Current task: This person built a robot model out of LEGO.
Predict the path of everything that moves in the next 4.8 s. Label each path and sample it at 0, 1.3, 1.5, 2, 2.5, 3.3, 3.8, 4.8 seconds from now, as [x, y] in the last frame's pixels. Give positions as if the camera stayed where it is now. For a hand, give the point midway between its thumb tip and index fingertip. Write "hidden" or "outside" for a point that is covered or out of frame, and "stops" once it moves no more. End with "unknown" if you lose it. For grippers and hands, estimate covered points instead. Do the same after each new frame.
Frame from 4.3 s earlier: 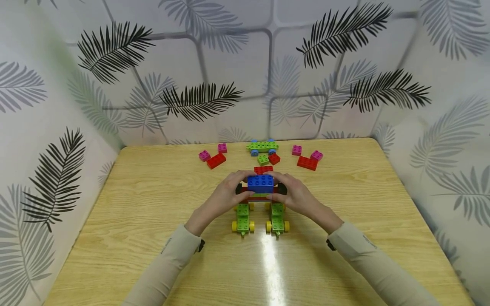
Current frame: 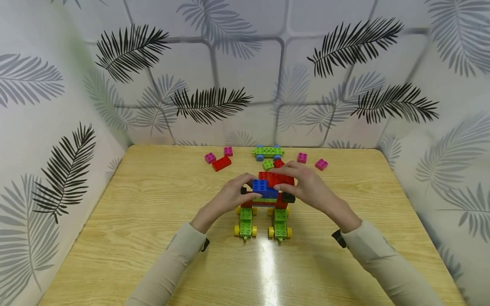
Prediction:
red 2x4 brick: [221, 163] [221, 163] [221, 163] [221, 163] [221, 163] [224, 162] [227, 169] [250, 176]
left hand: [261, 187] [260, 187] [260, 187] [261, 188] [260, 181] [233, 160] [235, 166] [259, 175]

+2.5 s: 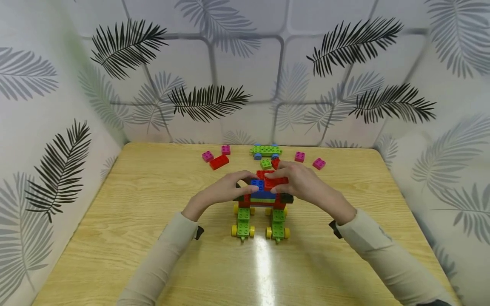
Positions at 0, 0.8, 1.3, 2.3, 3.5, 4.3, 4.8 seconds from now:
red 2x4 brick: [219, 162] [222, 161] [225, 168] [248, 176] [253, 184] stops
left hand: [258, 181] [230, 158] [232, 164] [257, 174] [260, 184] stops

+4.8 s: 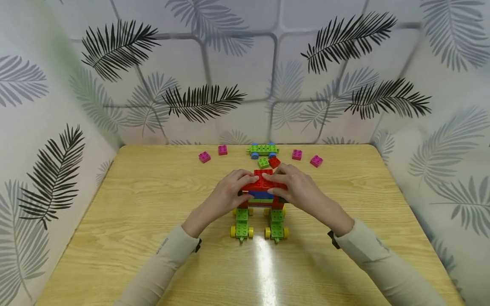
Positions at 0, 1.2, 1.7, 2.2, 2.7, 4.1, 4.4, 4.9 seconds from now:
red 2x4 brick: [263, 173] [263, 173] [263, 173] [263, 173] [263, 173] [268, 175] [274, 173] [275, 163]
right hand: [266, 183] [266, 182] [266, 182] [274, 166] [269, 171] [264, 176] [270, 173] [272, 162]

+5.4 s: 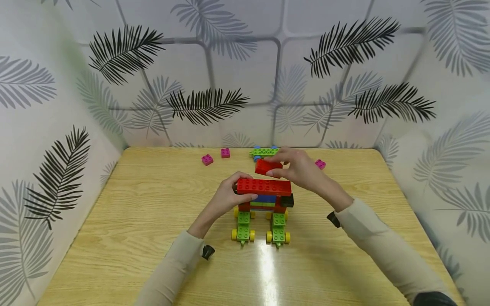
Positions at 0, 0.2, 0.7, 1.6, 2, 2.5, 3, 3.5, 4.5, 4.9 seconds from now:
red 2x4 brick: [269, 167] [267, 173] [264, 178] stops
right hand: [266, 167] [264, 172] [260, 179] [261, 181] stops

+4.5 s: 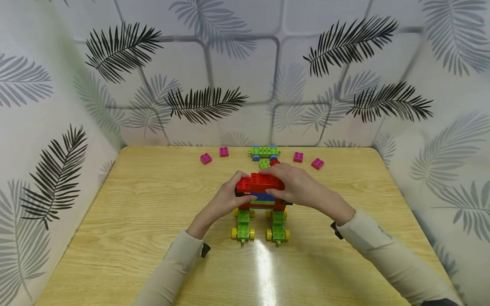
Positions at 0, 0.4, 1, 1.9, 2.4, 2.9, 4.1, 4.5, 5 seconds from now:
pink 2x2 brick: [206, 158] [206, 158] [206, 158] [206, 158] [206, 158] [206, 158] [212, 163] [220, 165] [230, 176]
left hand: [255, 186] [255, 186] [254, 187] [255, 187] [253, 179] [222, 149] [218, 161] [226, 163] [234, 175]

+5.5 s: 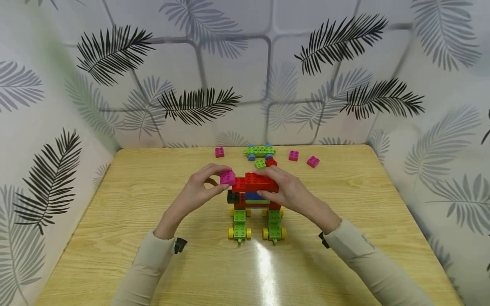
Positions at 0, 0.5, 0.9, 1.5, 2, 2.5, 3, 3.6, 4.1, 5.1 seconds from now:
left hand: [232, 176] [235, 179] [238, 181] [240, 182] [240, 182] [239, 182] [240, 182] [240, 179] [219, 148] [225, 155]

